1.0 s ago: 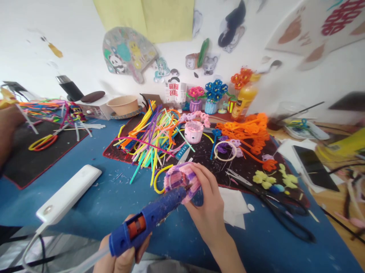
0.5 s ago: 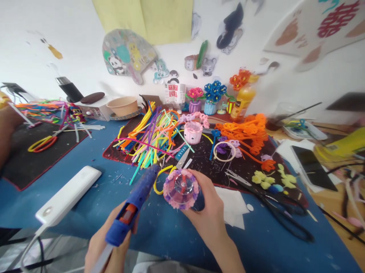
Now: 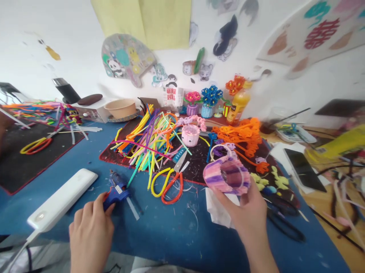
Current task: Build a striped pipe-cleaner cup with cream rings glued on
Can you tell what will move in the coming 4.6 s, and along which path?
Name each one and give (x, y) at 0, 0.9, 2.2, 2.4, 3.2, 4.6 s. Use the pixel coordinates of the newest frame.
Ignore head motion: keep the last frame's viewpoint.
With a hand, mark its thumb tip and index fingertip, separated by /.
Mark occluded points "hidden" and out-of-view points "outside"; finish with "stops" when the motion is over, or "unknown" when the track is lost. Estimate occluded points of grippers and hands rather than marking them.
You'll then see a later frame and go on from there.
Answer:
blue hot glue gun: (117, 194) (124, 183) stops
pink and purple striped pipe-cleaner cup: (191, 183) (206, 172) (205, 162) (205, 162) (205, 163) (204, 166)
cream pipe-cleaner ring: (220, 152) (222, 150) (205, 163) stops
left hand: (109, 204)/(104, 196) (218, 139)/(215, 142) (196, 155)/(190, 165) (196, 158)/(191, 167) (200, 175)/(196, 152) (204, 176)/(202, 153)

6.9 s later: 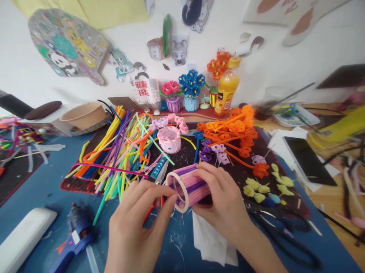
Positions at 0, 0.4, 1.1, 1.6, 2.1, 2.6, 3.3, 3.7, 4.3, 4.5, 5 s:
pink and purple striped pipe-cleaner cup: (189, 187) (187, 189) (189, 190) (189, 201) (194, 202) (195, 200) (194, 199) (195, 200) (195, 204) (195, 203) (200, 205)
cream pipe-cleaner ring: (177, 192) (179, 202) (181, 205) (189, 202) (194, 203) (194, 198) (187, 182) (185, 183) (184, 185) (184, 185) (191, 178)
left hand: (171, 196)/(173, 198) (167, 198)/(173, 196) (163, 208)/(172, 201) (136, 195)/(165, 180) (145, 203)/(170, 188) (151, 208)/(171, 191) (147, 227)/(180, 197) (148, 225)/(180, 198) (164, 218)/(194, 191) (161, 220)/(192, 190) (145, 221)/(179, 184)
right hand: (196, 193)/(193, 176) (192, 197)/(192, 179) (193, 200)/(193, 183) (196, 219)/(195, 178) (197, 217)/(197, 179) (195, 218)/(198, 176) (194, 215)/(196, 179) (194, 216)/(196, 180) (193, 218)/(194, 181) (193, 218)/(193, 179) (203, 207)/(196, 186)

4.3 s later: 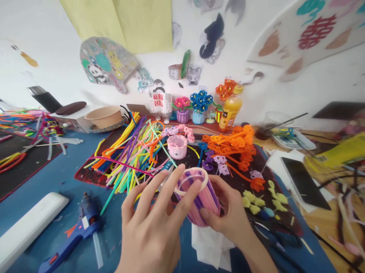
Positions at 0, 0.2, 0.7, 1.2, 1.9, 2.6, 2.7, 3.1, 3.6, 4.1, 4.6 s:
pink and purple striped pipe-cleaner cup: (198, 197) (199, 196) (203, 198) (206, 199) (206, 194) (204, 197) (205, 197) (207, 198) (207, 198) (209, 195) (211, 195)
cream pipe-cleaner ring: (191, 181) (191, 181) (197, 176) (196, 178) (197, 172) (199, 175) (200, 176) (201, 179) (200, 180) (202, 176) (204, 175)
left hand: (174, 203)/(200, 183) (173, 204)/(199, 181) (159, 204)/(189, 176) (163, 202)/(199, 179) (171, 195)/(188, 167) (181, 185)/(187, 166) (183, 185)/(190, 174) (191, 187)/(194, 195) (189, 191)/(195, 198) (179, 194)/(190, 197) (177, 206)/(197, 191)
right hand: (196, 211)/(198, 181) (195, 211)/(198, 180) (206, 201)/(199, 186) (212, 199)/(200, 186) (218, 183)/(205, 190) (215, 194)/(200, 182) (214, 196)/(200, 183) (214, 199)/(201, 185) (214, 196)/(201, 187) (218, 196)/(205, 186) (217, 196)/(205, 183)

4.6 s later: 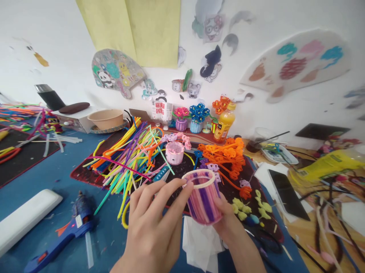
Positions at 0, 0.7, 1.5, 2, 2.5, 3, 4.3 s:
pink and purple striped pipe-cleaner cup: (203, 197) (200, 205) (204, 209) (208, 206) (205, 205) (207, 191) hidden
cream pipe-cleaner ring: (198, 179) (200, 205) (203, 210) (208, 187) (203, 180) (203, 167) hidden
left hand: (174, 203)/(191, 190) (186, 216)/(175, 178) (184, 219)/(177, 185) (175, 210)/(177, 180) (177, 201)/(187, 182) (175, 180)/(187, 162) (147, 96)/(156, 110)
right hand: (209, 199)/(199, 187) (202, 235)/(193, 186) (209, 240)/(195, 188) (226, 215)/(196, 194) (222, 196)/(190, 206) (223, 181)/(191, 190) unknown

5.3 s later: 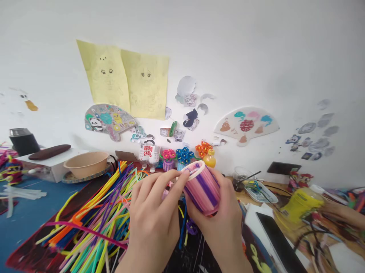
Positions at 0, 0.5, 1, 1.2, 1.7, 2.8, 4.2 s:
pink and purple striped pipe-cleaner cup: (202, 188) (204, 190) (206, 192) (205, 194) (203, 187) (203, 195) (193, 185)
cream pipe-cleaner ring: (194, 170) (196, 171) (197, 171) (195, 172) (191, 177) (188, 197) (196, 168)
left hand: (171, 192)/(190, 176) (168, 196)/(186, 172) (169, 200)/(187, 171) (171, 200)/(186, 170) (169, 192)/(178, 177) (185, 203)/(180, 187) (194, 193)/(185, 168)
right hand: (190, 193)/(209, 169) (192, 196)/(212, 171) (194, 198)/(215, 174) (195, 200)/(214, 177) (197, 197)/(211, 172) (213, 200)/(206, 189) (202, 193)/(202, 172)

